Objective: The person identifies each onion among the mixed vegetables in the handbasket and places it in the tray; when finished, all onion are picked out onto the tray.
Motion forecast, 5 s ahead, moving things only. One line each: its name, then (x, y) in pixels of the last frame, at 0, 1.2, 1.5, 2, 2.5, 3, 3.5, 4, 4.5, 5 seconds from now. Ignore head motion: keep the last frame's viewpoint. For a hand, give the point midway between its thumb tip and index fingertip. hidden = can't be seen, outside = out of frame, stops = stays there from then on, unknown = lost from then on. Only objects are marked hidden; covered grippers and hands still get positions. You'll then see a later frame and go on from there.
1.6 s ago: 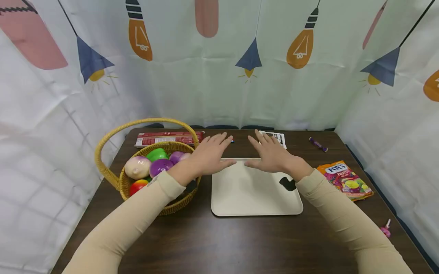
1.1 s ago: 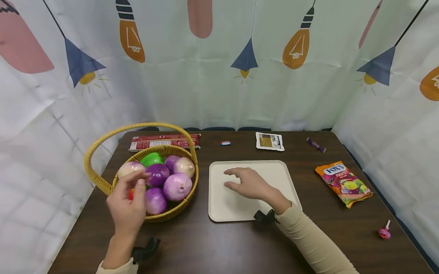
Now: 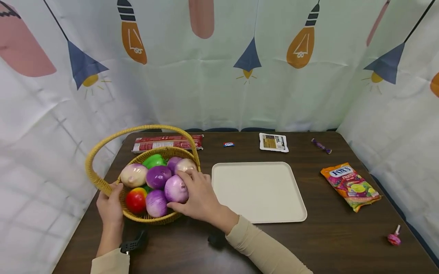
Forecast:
purple and white onion: (176, 189) (241, 168) (233, 172) (223, 174) stops
purple and white onion: (186, 167) (186, 167) (186, 167) (186, 167) (186, 167) (178, 183) (187, 179) (249, 160) (258, 173) (253, 175)
right hand: (164, 189) (233, 169) (226, 173) (219, 166) (180, 175) (168, 184) (176, 180) (241, 160) (253, 172) (249, 173)

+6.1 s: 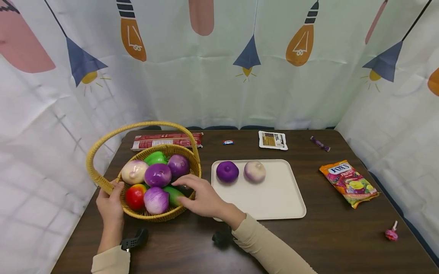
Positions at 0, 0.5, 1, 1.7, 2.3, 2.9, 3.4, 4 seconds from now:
purple and white onion: (156, 200) (155, 201) (163, 194) (231, 176) (285, 157) (286, 166) (280, 171) (280, 171)
right hand: (167, 193) (145, 203) (148, 199) (221, 178) (276, 153) (279, 165) (275, 171) (263, 157)

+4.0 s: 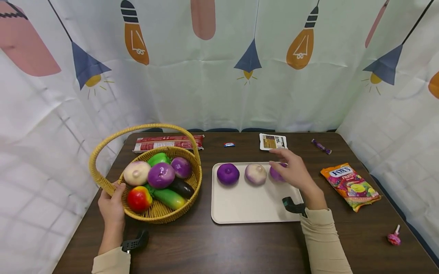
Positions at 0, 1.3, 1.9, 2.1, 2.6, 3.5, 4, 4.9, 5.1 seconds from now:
purple and white onion: (161, 175) (156, 181) (164, 179) (177, 180) (222, 176) (239, 192) (236, 200) (232, 198) (232, 198)
right hand: (263, 159) (145, 182) (152, 179) (165, 180) (212, 178) (232, 195) (231, 203) (216, 182) (185, 183)

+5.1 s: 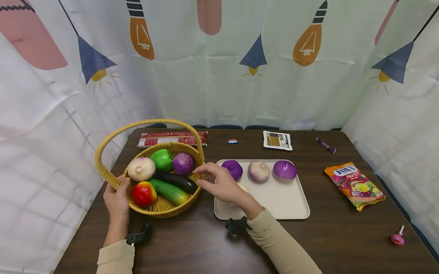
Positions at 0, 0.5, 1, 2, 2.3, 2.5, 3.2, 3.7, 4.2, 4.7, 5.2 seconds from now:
purple and white onion: (183, 164) (178, 163) (177, 162) (211, 176) (240, 171) (252, 165) (262, 182) (266, 195) (262, 194) stops
right hand: (188, 179) (163, 162) (165, 163) (200, 177) (231, 170) (243, 164) (257, 182) (259, 196) (257, 195) (265, 182) (184, 186)

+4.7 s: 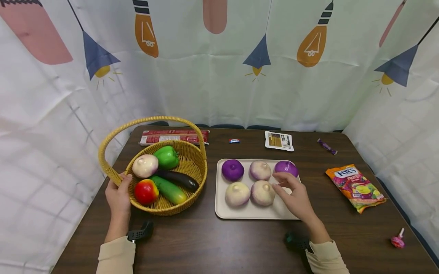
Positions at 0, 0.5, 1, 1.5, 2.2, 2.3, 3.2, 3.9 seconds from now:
purple and white onion: (145, 166) (145, 166) (145, 166) (143, 175) (161, 168) (167, 170) (261, 170) (300, 187)
right hand: (267, 182) (187, 185) (142, 166) (129, 174) (149, 169) (154, 171) (250, 169) (298, 187)

